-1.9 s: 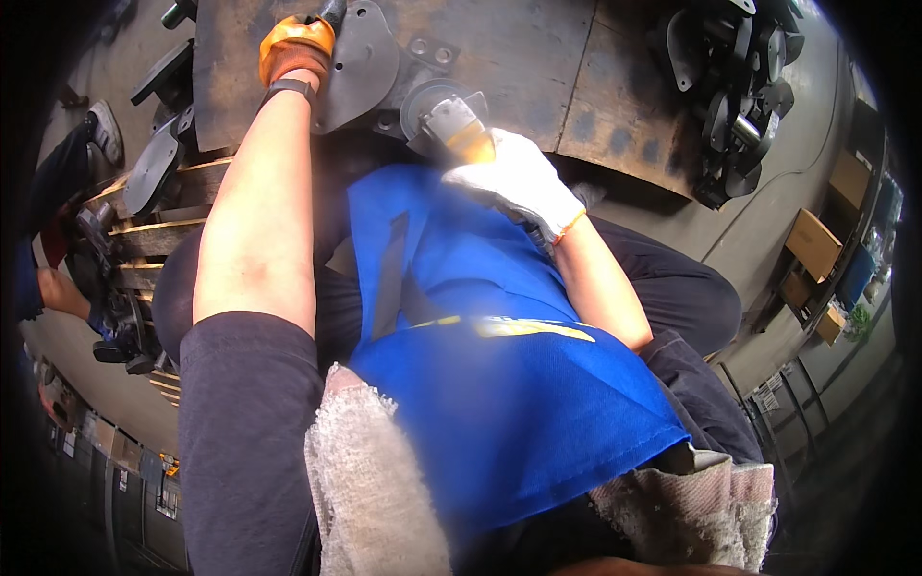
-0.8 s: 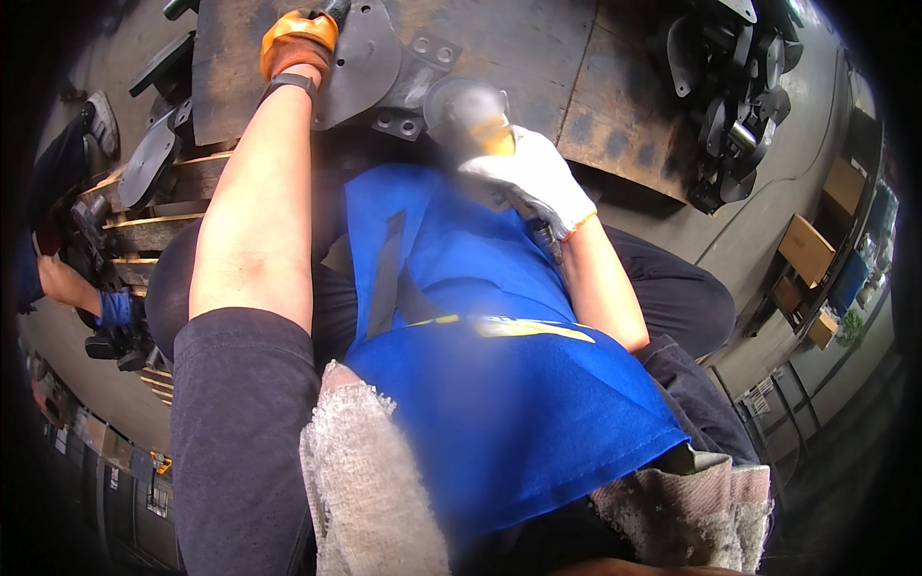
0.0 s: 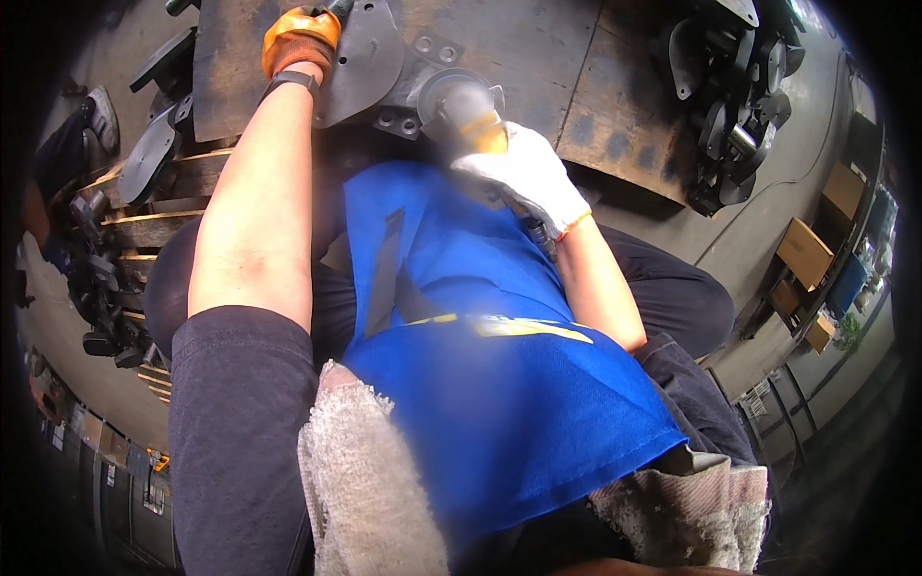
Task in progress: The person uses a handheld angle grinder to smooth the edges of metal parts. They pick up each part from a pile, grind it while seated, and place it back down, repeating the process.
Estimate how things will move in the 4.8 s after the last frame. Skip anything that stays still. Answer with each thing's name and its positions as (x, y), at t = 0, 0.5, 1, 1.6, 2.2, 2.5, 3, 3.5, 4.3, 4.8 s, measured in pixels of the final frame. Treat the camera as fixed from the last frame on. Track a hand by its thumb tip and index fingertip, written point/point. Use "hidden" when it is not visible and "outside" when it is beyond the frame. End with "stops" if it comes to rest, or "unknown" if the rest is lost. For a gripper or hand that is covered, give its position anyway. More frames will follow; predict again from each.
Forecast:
yellow angle grinder: (474, 121) (481, 123) (459, 133) (467, 137) (477, 118) (478, 109) (474, 116) (471, 113) (460, 133) (468, 135)
right hand: (460, 167)/(480, 158) (470, 167)/(486, 150) (448, 183)/(472, 169) (457, 186)/(477, 172) (465, 160)/(476, 145) (464, 151)/(474, 134) (462, 160)/(474, 138) (455, 162)/(479, 147) (449, 181)/(468, 159) (459, 183)/(475, 165)

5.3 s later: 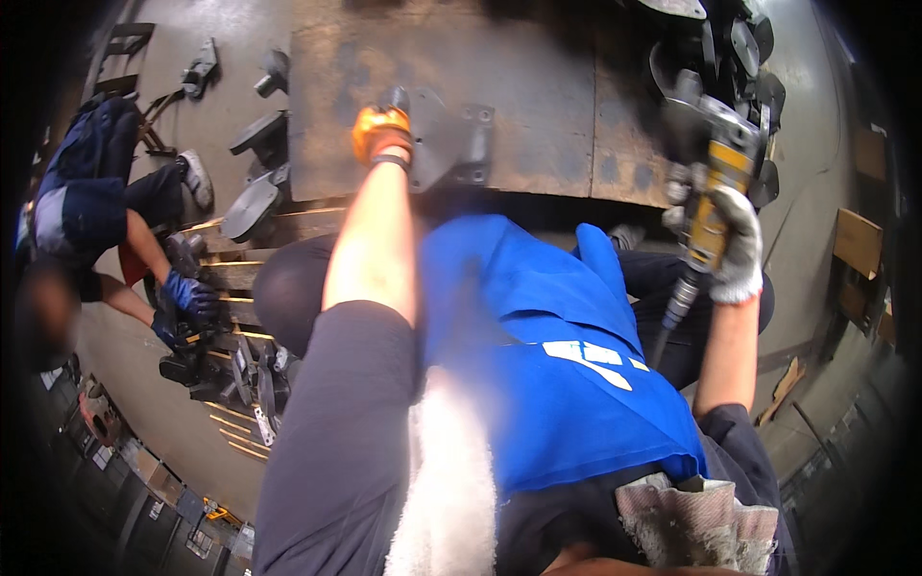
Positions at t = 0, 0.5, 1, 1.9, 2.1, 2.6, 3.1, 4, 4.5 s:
yellow angle grinder: (720, 170) (735, 179) (740, 175) (740, 167) (719, 170) (656, 165) (620, 167) (645, 161) (644, 175)
dark metal bracket with oval plate: (439, 141) (432, 129) (318, 155) (244, 263) (256, 276) stops
left hand: (400, 92)/(380, 114) (412, 125)/(391, 129) (309, 106)/(286, 122) (233, 265)/(240, 255) (253, 290)/(261, 280) (197, 195)/(217, 166) (549, 34)/(545, 39) outside outside
right hand: (723, 193)/(692, 174) (734, 180)/(713, 164) (733, 174)/(712, 162) (738, 169)/(719, 158) (712, 162)/(696, 159) (638, 169)/(640, 170) (602, 177)/(611, 178) (628, 175)/(636, 185) (630, 184)/(636, 194)

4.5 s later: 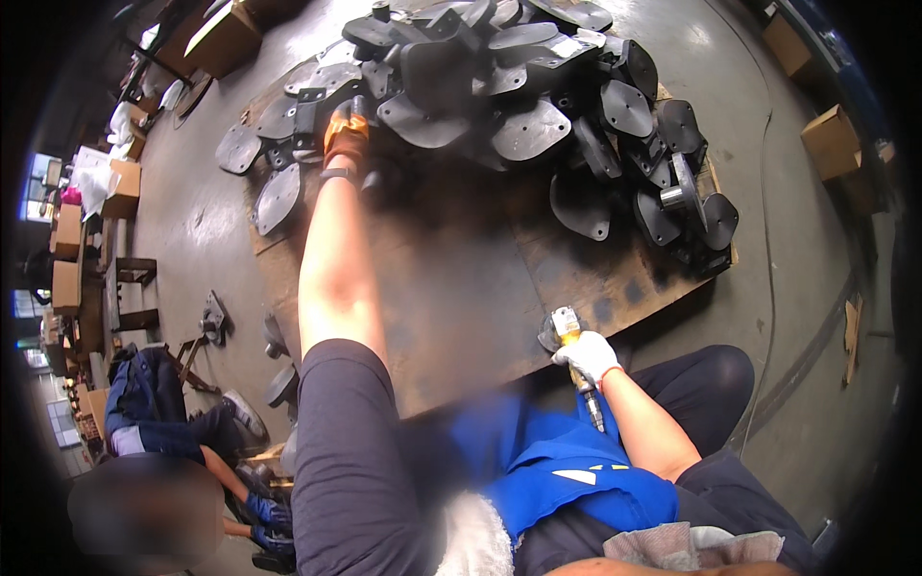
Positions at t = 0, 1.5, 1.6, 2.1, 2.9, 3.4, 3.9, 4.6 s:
yellow angle grinder: (569, 338) (582, 330) (585, 332) (565, 335) (573, 336) (570, 336) (531, 356) (503, 346)
dark metal bracket with oval plate: hidden (447, 204) (447, 204) (444, 231) (439, 327) (431, 338) stops
left hand: (355, 110)/(347, 114) (389, 240)/(383, 256) (396, 219)/(398, 233) (420, 234)/(422, 243) (395, 311)/(396, 326) (384, 314)/(382, 334) stops
right hand: (557, 358)/(571, 355) (569, 346)/(577, 344) (571, 351)/(578, 349) (554, 352)/(555, 346) (555, 344)/(561, 341) (556, 348)/(558, 348) (523, 387)/(522, 377) (493, 364)/(501, 367)

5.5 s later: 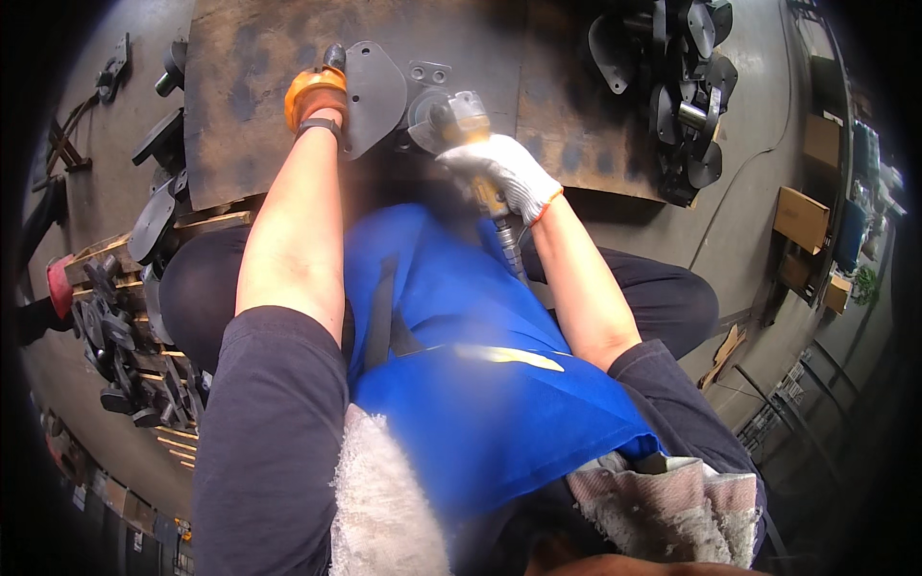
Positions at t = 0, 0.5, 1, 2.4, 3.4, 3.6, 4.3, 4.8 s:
yellow angle grinder: (465, 132) (464, 140) (470, 147) (463, 155) (469, 141) stops
left hand: (337, 46)/(314, 80) (338, 46)/(313, 80) (336, 62)/(317, 78) (343, 47)/(311, 76) (342, 49)/(311, 78) (341, 49)/(311, 79) (338, 54)/(309, 82) (327, 69)/(301, 89)
right hand: (448, 163)/(457, 172) (450, 174)/(459, 183) (456, 180)/(466, 188) (450, 191)/(464, 192) (453, 174)/(465, 184) (456, 173)/(466, 182) (450, 180)/(463, 185) (452, 183)/(460, 185)

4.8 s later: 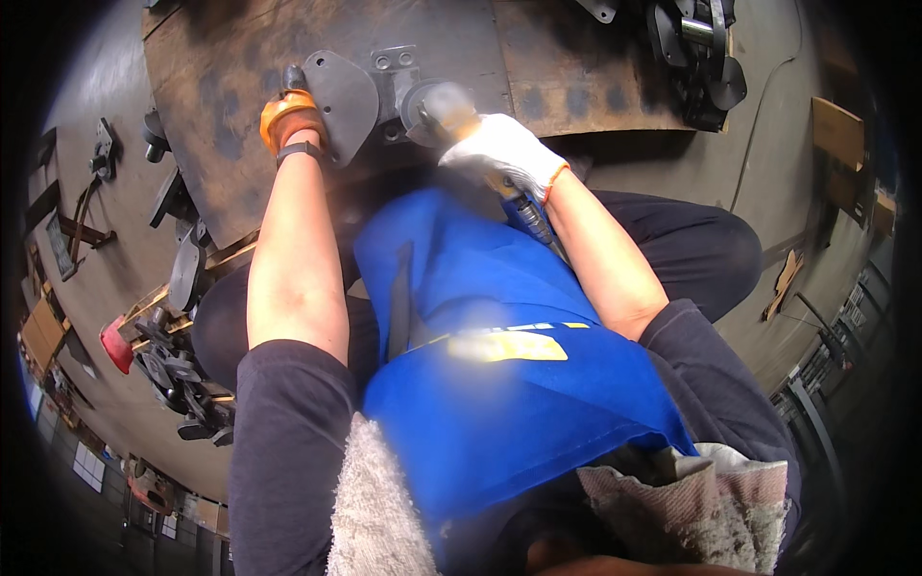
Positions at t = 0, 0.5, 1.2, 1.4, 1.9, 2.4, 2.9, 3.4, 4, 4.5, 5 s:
yellow angle grinder: (454, 118) (463, 108) (459, 103) (441, 101) (459, 119) (452, 125) (465, 99) (465, 100) (468, 123) (445, 119) (449, 114)
left hand: (300, 82)/(285, 106) (304, 78)/(288, 104) (301, 81)/(289, 103) (304, 88)/(290, 102) (297, 67)/(289, 101) (299, 66)/(288, 103) (300, 74)/(290, 102) (305, 64)/(290, 98) (305, 76)/(290, 99) (316, 89)/(295, 97) (304, 64)/(290, 100)
right hand: (446, 162)/(457, 161) (450, 145)/(460, 153) (453, 145)/(452, 148) (441, 146)/(447, 152) (450, 161)/(463, 165) (447, 162)/(457, 167) (455, 137)/(459, 146) (459, 146)/(458, 140) (459, 167)/(476, 159) (443, 164)/(459, 158) (443, 158)/(460, 157)

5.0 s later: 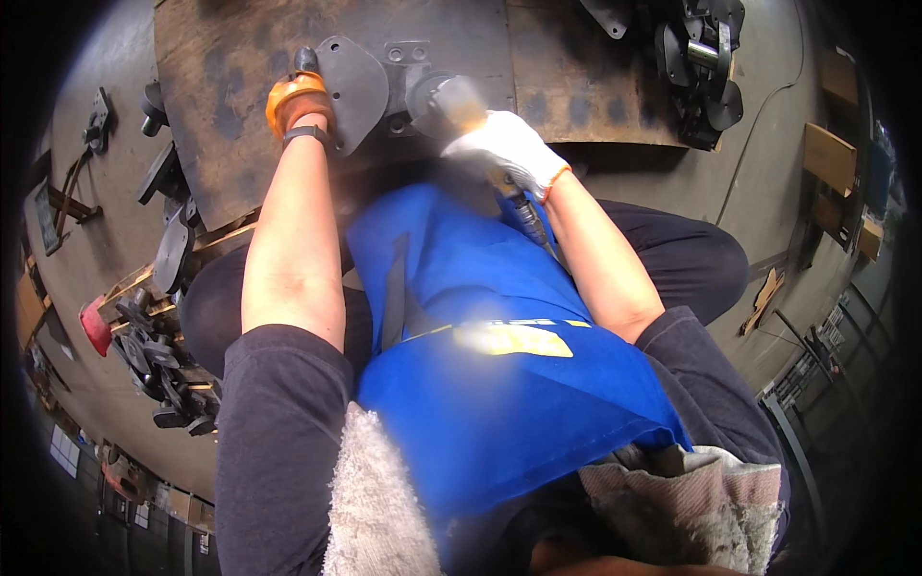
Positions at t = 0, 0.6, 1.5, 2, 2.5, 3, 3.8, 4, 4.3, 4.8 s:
yellow angle grinder: (458, 112) (461, 119) (539, 96) (733, 139) (712, 109) (694, 101) (705, 107) (658, 83) (648, 123) (804, 162)
dark metal bracket with oval plate: (357, 92) (355, 93) (355, 93) (374, 88) (260, 123) (140, 293) (160, 324) hidden hidden hidden
left hand: (316, 48)/(295, 83) (313, 55)/(293, 85) (322, 59)/(296, 85) (327, 71)/(313, 80) (222, 101)/(212, 120) (116, 309)/(130, 308) (176, 318)/(194, 316) (127, 259)/(148, 245) outside outside
right hand: (449, 155)/(464, 156) (453, 161)/(464, 164) (521, 126)/(519, 133) (732, 149)/(707, 123) (696, 105)/(665, 93) (687, 98)/(662, 93) (691, 111)/(668, 108) (627, 99)/(615, 97) (620, 158)/(609, 146) (769, 216)/(771, 188)

